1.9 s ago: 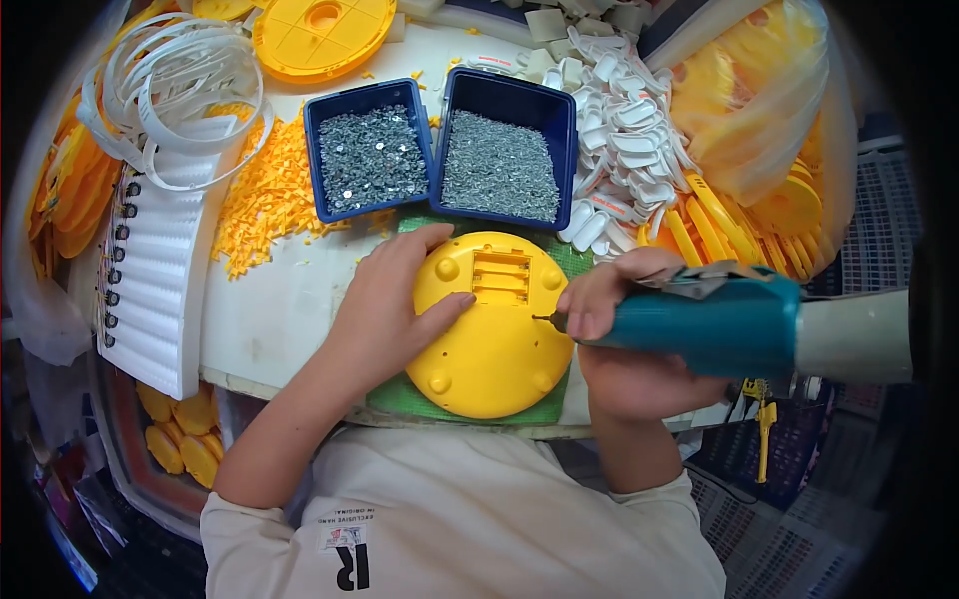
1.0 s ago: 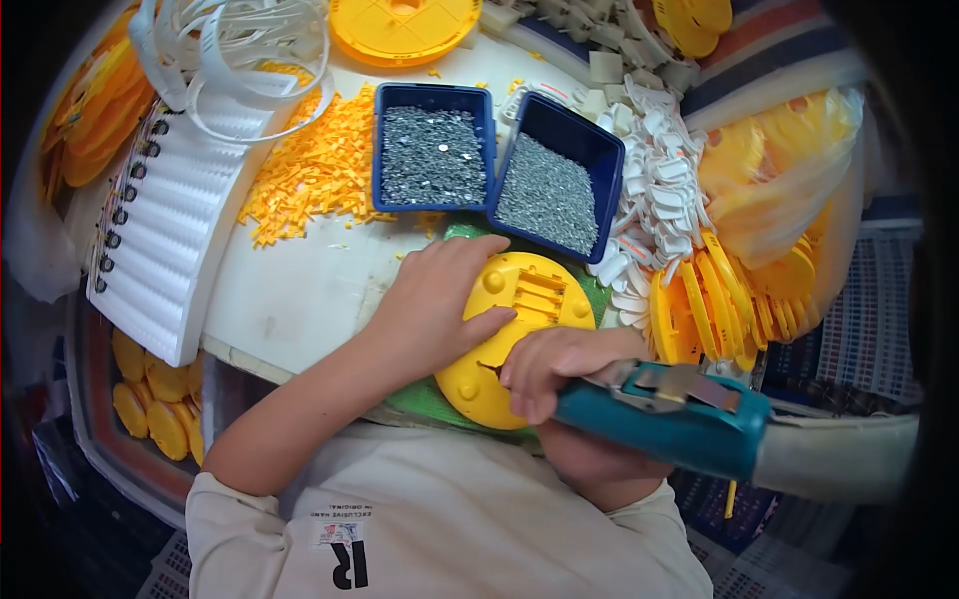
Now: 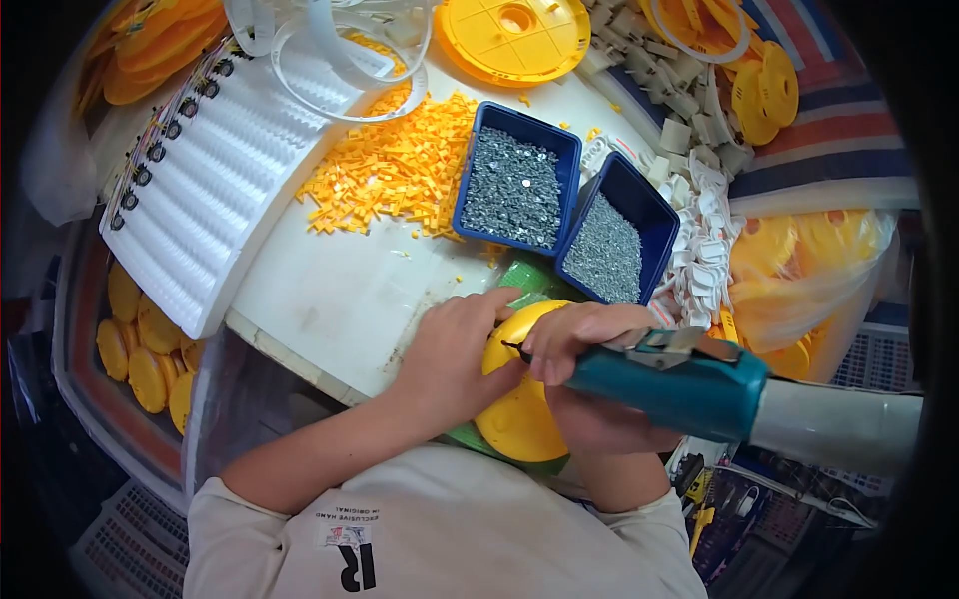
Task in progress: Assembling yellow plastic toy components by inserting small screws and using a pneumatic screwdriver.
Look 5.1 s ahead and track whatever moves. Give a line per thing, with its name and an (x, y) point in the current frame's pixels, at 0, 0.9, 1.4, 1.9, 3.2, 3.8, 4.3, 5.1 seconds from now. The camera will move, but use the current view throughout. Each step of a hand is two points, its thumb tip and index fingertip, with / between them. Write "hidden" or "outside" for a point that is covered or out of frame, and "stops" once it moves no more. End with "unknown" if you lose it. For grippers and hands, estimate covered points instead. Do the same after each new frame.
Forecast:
teal power screwdriver: (659, 383) (688, 322) (746, 376) (730, 376) (735, 443) (683, 448) (665, 528) (674, 545)
left hand: (520, 364)/(514, 295) (558, 338)/(570, 277) (561, 341)/(582, 294) unknown
right hand: (699, 411)/(581, 322) (728, 350)/(645, 268) (767, 401)/(721, 296) (761, 401)/(730, 299) (749, 468)/(728, 376) (698, 470)/(667, 403) (680, 529)/(645, 474) (641, 528)/(647, 489)

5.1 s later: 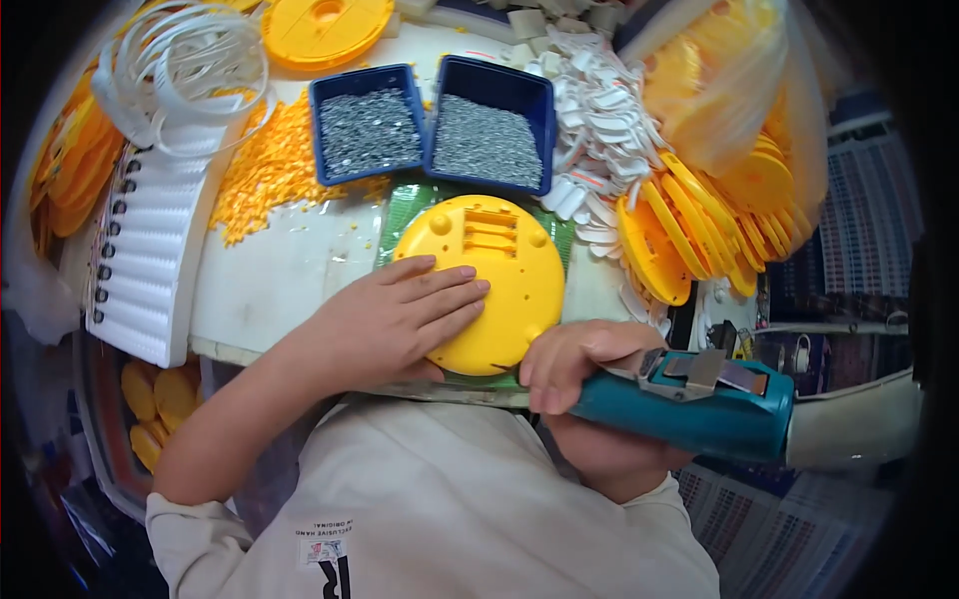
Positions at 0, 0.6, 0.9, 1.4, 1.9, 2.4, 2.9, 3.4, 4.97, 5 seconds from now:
teal power screwdriver: (677, 407) (539, 421) (642, 345) (643, 55) stops
round yellow assembled toy: (478, 285) (472, 281) (476, 282) (499, 245) (492, 293) (464, 361) (465, 357) (419, 301) (205, 446) (208, 447)
left hand: (438, 375)/(482, 308) (438, 352)/(474, 306) (440, 356)/(471, 310) (452, 291)/(454, 219) (449, 347)/(470, 293) (420, 424)/(444, 422) (414, 413)/(437, 409) (365, 297)/(365, 211) (209, 469)/(182, 451) (210, 470)/(183, 451)
right hand: (615, 397)/(586, 337) (449, 374)/(446, 369) (691, 377)/(558, 248) (608, 231)/(626, 162) (562, 267)/(538, 244) (510, 341)/(493, 321) (500, 336)/(488, 297) (491, 307)/(476, 220) (223, 423)/(193, 390) (229, 420)/(196, 388)

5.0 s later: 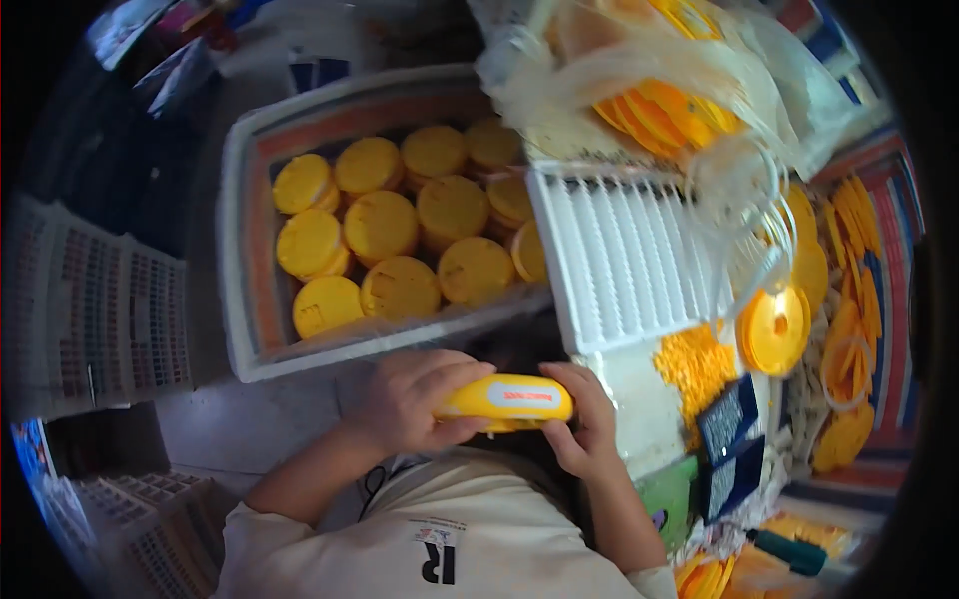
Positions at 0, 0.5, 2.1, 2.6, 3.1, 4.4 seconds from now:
round yellow assembled toy: (502, 401) (544, 398) (462, 240) (489, 212) (448, 205) hidden
left hand: (490, 419)/(484, 368) (535, 400)/(529, 352) (453, 283)/(454, 256) (474, 197)/(462, 206) (477, 194)/(469, 187) (774, 199)/(783, 188)
right hand: (542, 422)/(552, 369) (611, 400)/(614, 360) (546, 415)/(552, 399) (550, 413)/(556, 400) (529, 393)/(538, 382) (621, 551)/(627, 535)

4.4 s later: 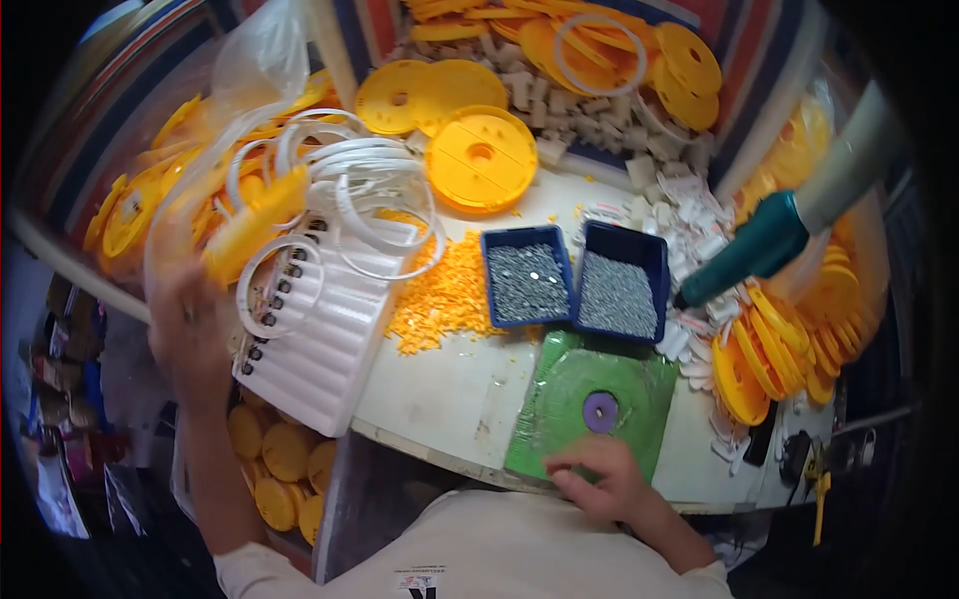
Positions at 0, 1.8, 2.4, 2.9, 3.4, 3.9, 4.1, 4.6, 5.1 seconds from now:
yellow toy base with wired speaker: (252, 229) (601, 410) (591, 423) (588, 427) stops
small curved white plastic insert: hidden hidden hidden hidden hidden hidden hidden (646, 386) (609, 363)
left hand: (203, 280)/(196, 268) (524, 417)/(533, 398) (526, 415)/(524, 412) (527, 425)/(535, 404) (532, 432)/(559, 421) (524, 427)/(556, 411) (525, 424)/(556, 407) (524, 425)/(538, 402) (523, 423)/(538, 399)
right hand: (559, 480)/(549, 464) (604, 422)/(607, 382) (542, 436)/(546, 407) (578, 437)/(582, 393) (598, 457)/(602, 413) (666, 363)/(671, 350) (674, 360)/(678, 352) (662, 391)/(660, 381) (615, 371)/(605, 353)

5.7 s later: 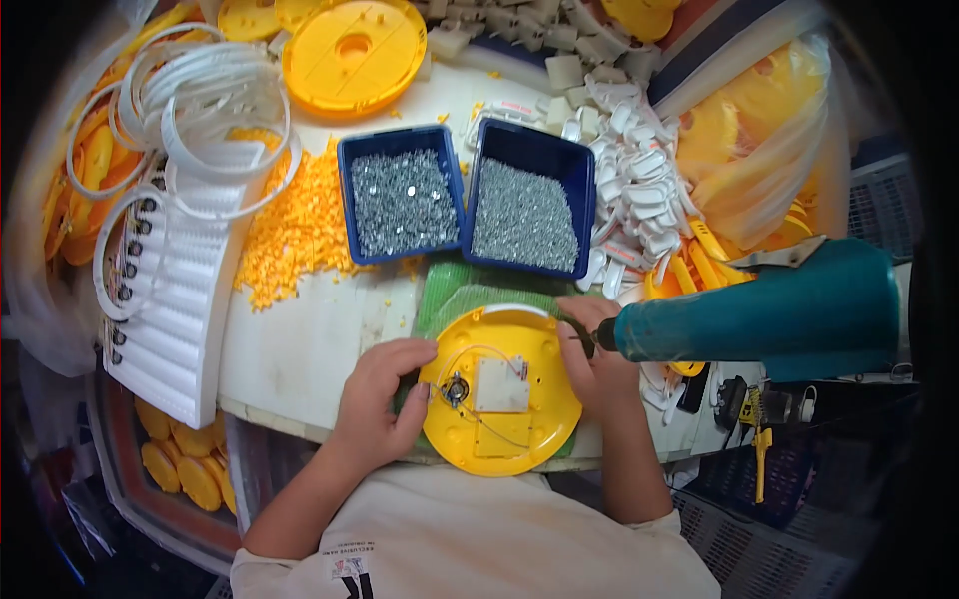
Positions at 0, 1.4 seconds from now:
left hand: (419, 386)/(429, 355) (393, 378)/(405, 351)
right hand: (570, 328)/(568, 302) (849, 402)/(828, 347)

